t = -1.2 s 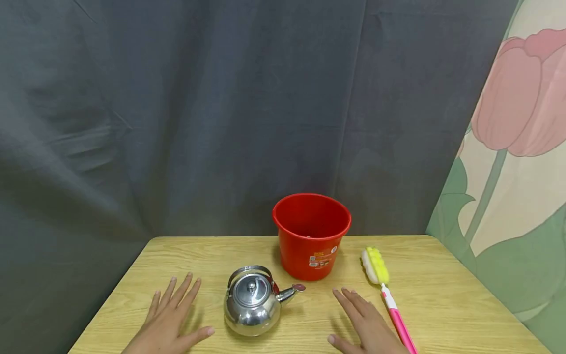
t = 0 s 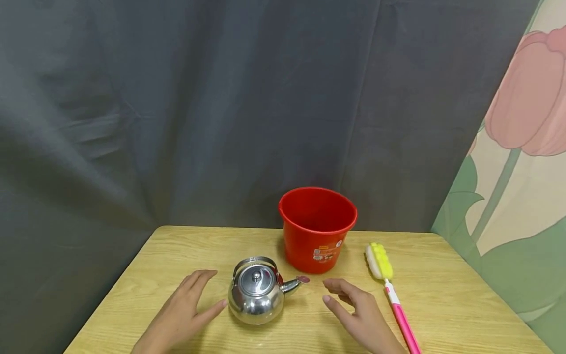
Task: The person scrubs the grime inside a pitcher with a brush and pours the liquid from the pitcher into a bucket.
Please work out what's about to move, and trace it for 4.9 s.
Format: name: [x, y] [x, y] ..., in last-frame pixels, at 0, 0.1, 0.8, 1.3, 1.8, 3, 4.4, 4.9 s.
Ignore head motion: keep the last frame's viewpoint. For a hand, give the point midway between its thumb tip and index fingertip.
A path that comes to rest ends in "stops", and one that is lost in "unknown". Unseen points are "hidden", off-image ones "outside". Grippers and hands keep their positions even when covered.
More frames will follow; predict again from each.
left hand: [228, 286] [229, 285] [233, 272] [237, 263] [242, 257] [251, 255] [256, 258] [255, 260]
right hand: [329, 289] [328, 288] [322, 286] [311, 286] [304, 294] [286, 289] [273, 281] [269, 279]

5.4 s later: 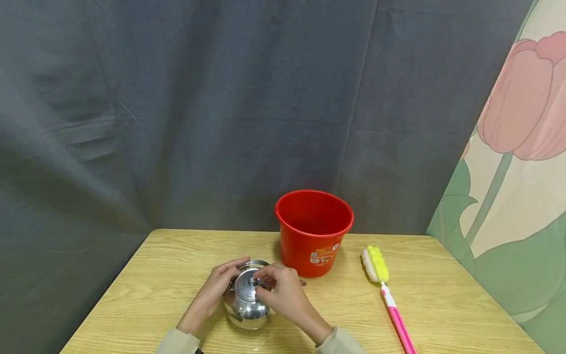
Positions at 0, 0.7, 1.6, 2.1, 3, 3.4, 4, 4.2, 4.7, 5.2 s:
round steel pitcher lid: [252, 284] [252, 285] [251, 284] [251, 284] [253, 282] [254, 281] [258, 283] [260, 284] [266, 287] [278, 293]
right hand: [263, 283] [260, 280] [255, 278] [254, 280] [256, 278] [257, 277] [261, 279] [264, 280] [270, 283] [281, 290]

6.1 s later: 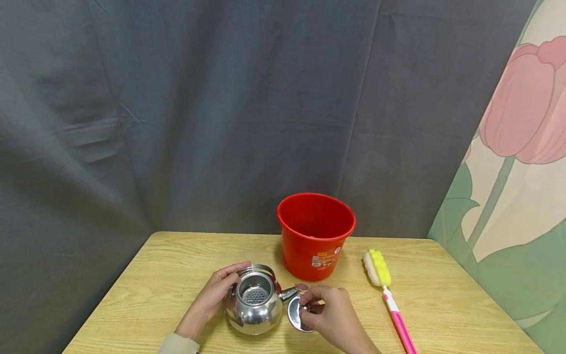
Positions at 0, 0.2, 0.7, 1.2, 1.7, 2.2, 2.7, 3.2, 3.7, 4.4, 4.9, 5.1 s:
round steel pitcher lid: [303, 313] [308, 316] [314, 326] [315, 334] [319, 337] [318, 336] [318, 337] stops
right hand: [306, 309] [310, 312] [314, 325] [316, 333] [318, 337] [318, 338] [318, 338] [317, 328] [307, 312] [295, 301] [283, 299] [280, 300]

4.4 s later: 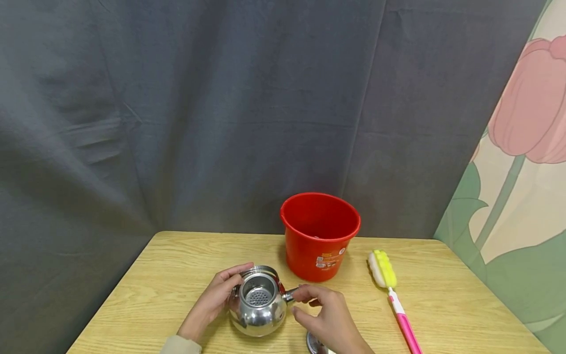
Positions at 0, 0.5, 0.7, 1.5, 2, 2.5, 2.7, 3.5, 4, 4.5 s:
right hand: [299, 302] [287, 300] [283, 301] [271, 302] [267, 299] [260, 300] [258, 301] [259, 305] stops

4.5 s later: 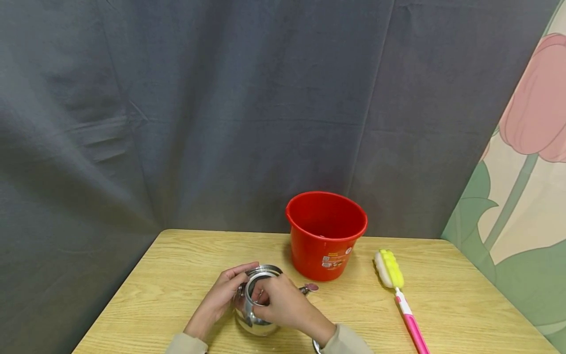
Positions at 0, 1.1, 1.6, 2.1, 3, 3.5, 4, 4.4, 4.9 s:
steel strainer cup: [262, 290] [263, 290] [263, 288] [263, 286] [265, 283] [268, 282] [274, 284] [284, 287] [297, 289]
right hand: [261, 306] [265, 304] [264, 305] [264, 303] [265, 300] [270, 299] [274, 306] [283, 310] [296, 311]

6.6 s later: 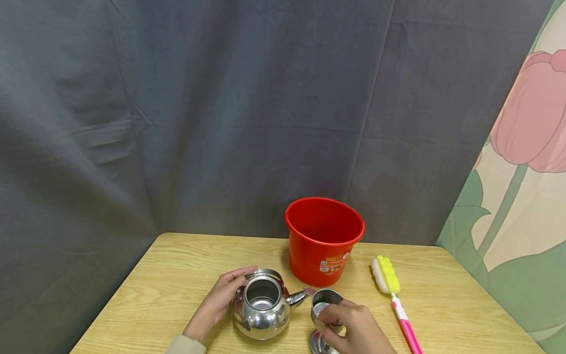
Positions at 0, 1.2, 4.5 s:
steel strainer cup: [328, 308] [356, 322] hidden
right hand: [324, 328] [356, 340] unknown

